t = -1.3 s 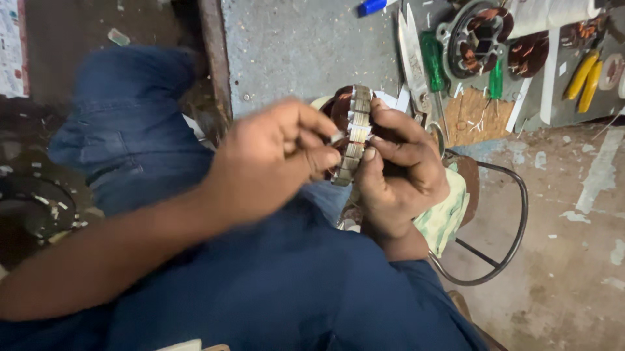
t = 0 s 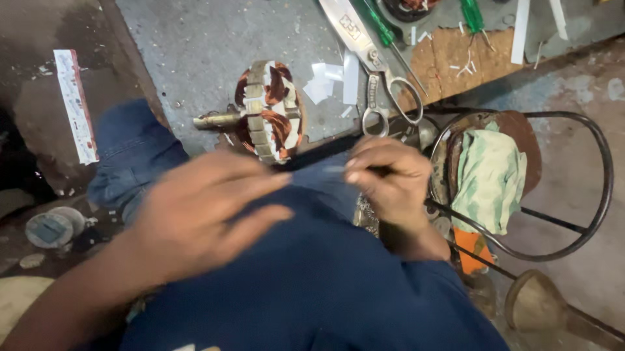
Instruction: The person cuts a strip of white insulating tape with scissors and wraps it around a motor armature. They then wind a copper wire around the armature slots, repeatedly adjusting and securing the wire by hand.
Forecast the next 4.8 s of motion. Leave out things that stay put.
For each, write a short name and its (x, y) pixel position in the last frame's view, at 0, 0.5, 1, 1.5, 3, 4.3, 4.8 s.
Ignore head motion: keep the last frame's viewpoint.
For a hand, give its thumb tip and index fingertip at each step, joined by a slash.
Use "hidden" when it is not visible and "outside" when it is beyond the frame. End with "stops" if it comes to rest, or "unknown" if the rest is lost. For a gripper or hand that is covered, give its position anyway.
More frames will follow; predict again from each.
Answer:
copper-wound motor armature: (267, 111) (267, 111) (267, 111) (267, 111) (271, 125) (259, 141) (267, 142)
large steel scissors: (370, 58) (381, 78) (343, 144) (334, 153) (370, 40) stops
small white insulation piece: (330, 172) (254, 147) (325, 112) (314, 126) (303, 128) hidden hidden
left hand: (279, 221)/(274, 179) (253, 147)/(270, 118) (305, 132)/(303, 112) (300, 141)/(303, 126) (285, 170)/(255, 133) (289, 186)/(256, 142) (281, 183)/(252, 143)
right hand: (349, 176)/(354, 167) (388, 135)/(404, 114) (322, 204)/(342, 184) (308, 196)/(335, 184) (308, 134)/(315, 125) (297, 128)/(282, 129) (294, 147)/(293, 127)

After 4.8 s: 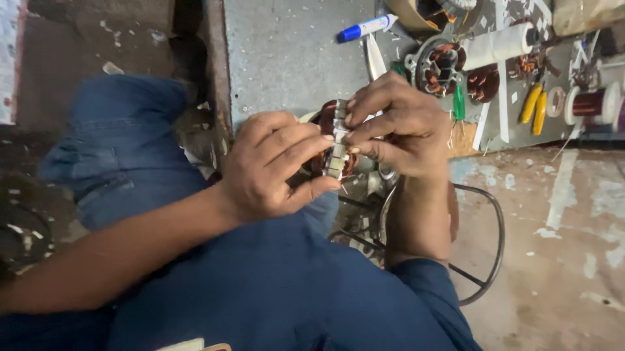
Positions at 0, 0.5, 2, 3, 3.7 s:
copper-wound motor armature: (337, 139) (364, 132) (343, 96) (365, 90) (357, 99)
right hand: (351, 151)/(354, 134) (358, 154)/(369, 114) (344, 132)/(351, 107) (364, 121)/(382, 98) (354, 135)/(391, 101)

